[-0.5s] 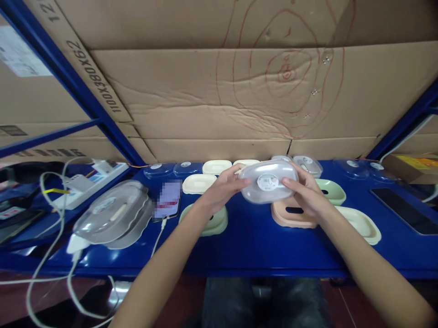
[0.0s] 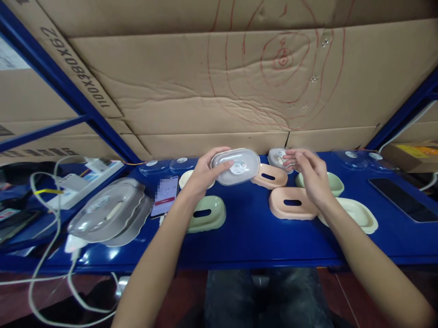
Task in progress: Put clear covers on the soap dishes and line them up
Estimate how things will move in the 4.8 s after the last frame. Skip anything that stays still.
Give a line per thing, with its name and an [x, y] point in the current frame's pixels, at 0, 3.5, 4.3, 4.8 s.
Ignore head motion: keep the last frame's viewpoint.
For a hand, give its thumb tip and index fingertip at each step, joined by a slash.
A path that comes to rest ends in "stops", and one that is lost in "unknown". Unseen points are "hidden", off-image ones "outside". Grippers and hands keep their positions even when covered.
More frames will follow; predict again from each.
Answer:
gray soap dish with clear cover: [235, 167] [246, 192] stops
left hand: [236, 162]/[233, 152] [225, 165]/[231, 162] unknown
right hand: [294, 150]/[285, 155] [339, 155]/[341, 155] unknown

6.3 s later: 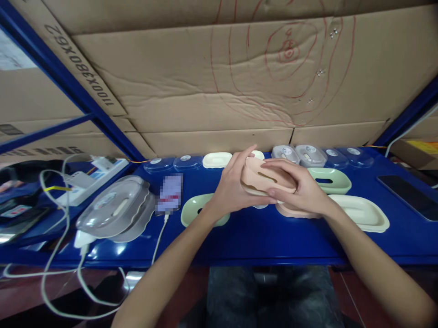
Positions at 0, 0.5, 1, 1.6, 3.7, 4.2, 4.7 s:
cream soap dish tray: [255, 190] [252, 182] [245, 171] [238, 160] [252, 164] [251, 177] [252, 181]
pink soap dish: [268, 179] [264, 176] [267, 171] [264, 170] [251, 163] [252, 180] [251, 182]
clear cover with sticker: [334, 158] [334, 158] [334, 158] [334, 158] [340, 134] [255, 175] [255, 176]
left hand: [279, 206]/[259, 147] [278, 194]/[244, 143] unknown
right hand: [265, 192]/[262, 168] [265, 182]/[258, 168] [262, 186]/[257, 165] [266, 181]/[273, 149] [353, 136]/[354, 134] [270, 199]/[256, 173] [271, 197]/[257, 173]

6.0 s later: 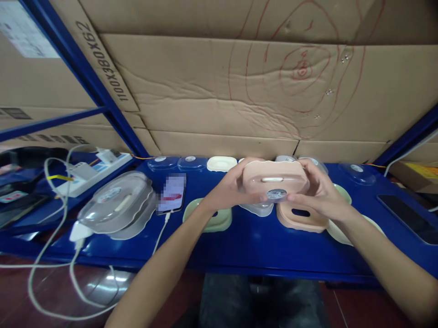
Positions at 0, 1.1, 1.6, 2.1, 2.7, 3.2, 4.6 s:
cream soap dish tray: [272, 179] [215, 177] [219, 181] stops
pink soap dish: [275, 180] [217, 178] stops
clear cover with sticker: [276, 193] [218, 171] [219, 175] stops
pink soap dish: [302, 214] [302, 214] [302, 214] [302, 214] [302, 214] [302, 214] [322, 201]
cream soap dish tray: [346, 233] [346, 233] [346, 233] [346, 233] [346, 233] [346, 233] [355, 214]
clear cover with sticker: [359, 173] [359, 173] [359, 173] [362, 179] [365, 187] [370, 198] hidden
left hand: [271, 200]/[267, 167] [210, 162]/[204, 171] [207, 165]/[204, 163] [218, 162]/[215, 160] [284, 226]/[290, 208] [302, 233]/[304, 199] [339, 229]/[332, 188]
right hand: [284, 198]/[288, 172] [311, 174]/[307, 167] [338, 162]/[356, 158] unknown

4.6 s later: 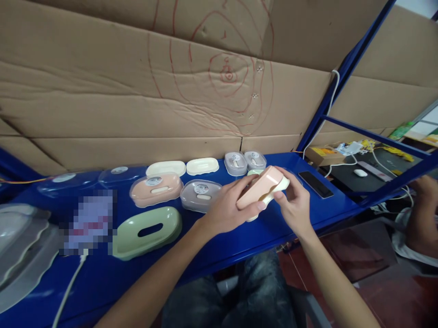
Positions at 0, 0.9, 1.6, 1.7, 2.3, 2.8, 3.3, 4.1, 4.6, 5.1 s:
pink soap dish: [259, 187] [257, 170] [257, 176] [261, 177] [237, 190] [233, 188] [238, 192] [233, 190] stops
cream soap dish tray: [274, 191] [259, 185] [258, 190] [261, 188] [237, 190] [232, 187] [237, 191] [231, 190] stops
clear cover with sticker: hidden hidden [284, 171] [284, 171] [284, 171] [288, 180] [262, 185] [230, 187] stops
left hand: [266, 206]/[261, 175] [253, 188]/[248, 174] [255, 186]/[248, 171] [253, 179]/[251, 171] [217, 165]/[238, 172] [213, 162]/[237, 166] [220, 166]/[240, 170] [217, 164]/[241, 172] [219, 165]/[238, 174] [218, 165]/[237, 173]
right hand: [273, 189]/[275, 168] [271, 186]/[274, 183] [268, 193]/[272, 182] [272, 192]/[278, 182] [248, 215]/[246, 200] [283, 187]/[285, 176] [264, 202]/[270, 173] [234, 209]/[234, 184] stops

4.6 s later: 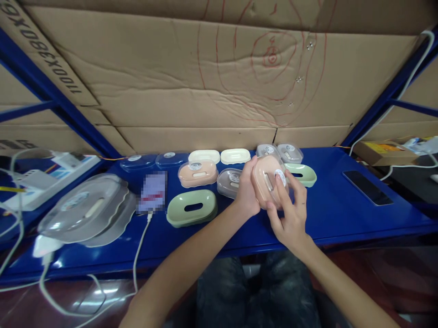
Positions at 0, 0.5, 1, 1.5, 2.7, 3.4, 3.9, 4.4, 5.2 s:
pink soap dish: [270, 182] [268, 182] [266, 181] [298, 169] [314, 192] [314, 149] [302, 152] [305, 153] [305, 153]
cream soap dish tray: [268, 182] [267, 181] [264, 180] [287, 178] hidden hidden hidden [307, 153] [307, 153]
clear cover with sticker: [274, 179] [272, 180] [270, 178] [304, 165] [317, 182] [318, 147] [302, 148] stops
left hand: [257, 154]/[275, 165] [256, 154]/[274, 165] [265, 153]/[274, 163] [283, 158]/[281, 160] [308, 202]/[308, 175] [307, 237]/[303, 212] [305, 231]/[301, 212] [301, 207]/[301, 199] [239, 168]/[241, 154]
right hand: [270, 201]/[277, 178] [267, 202]/[278, 177] [260, 203]/[277, 171] [297, 185]/[300, 163] [311, 205]/[317, 180] [311, 155]/[318, 144] [304, 155]/[301, 149] [307, 175]/[304, 174] [296, 188]/[301, 175]

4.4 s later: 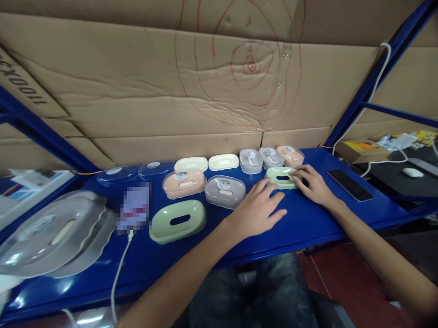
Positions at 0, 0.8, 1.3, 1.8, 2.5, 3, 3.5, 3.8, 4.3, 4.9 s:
green soap dish: [283, 178] [281, 176] [296, 169] [291, 153] [271, 178] [267, 178] [269, 175] [273, 170] [267, 181] [266, 181]
cream soap dish tray: [224, 162] [227, 163] [229, 149] [271, 180] [258, 188] [262, 198] [261, 199] [265, 196] [265, 184] [263, 181]
left hand: [288, 211]/[288, 203] [228, 174]/[229, 159] [232, 159]/[228, 146] [274, 196]/[257, 145] [280, 193]/[255, 155] [260, 164]/[256, 165] [244, 164]/[257, 166] [257, 168]/[267, 169] [239, 165]/[258, 166] [260, 175]/[261, 165]
right hand: [294, 177]/[291, 176] [284, 190]/[289, 177] [294, 180]/[300, 171] [292, 168]/[287, 159] [272, 191]/[267, 178] [263, 195]/[264, 177] [262, 195]/[265, 174] [267, 189]/[272, 168] [265, 201]/[270, 180] [264, 200]/[265, 178]

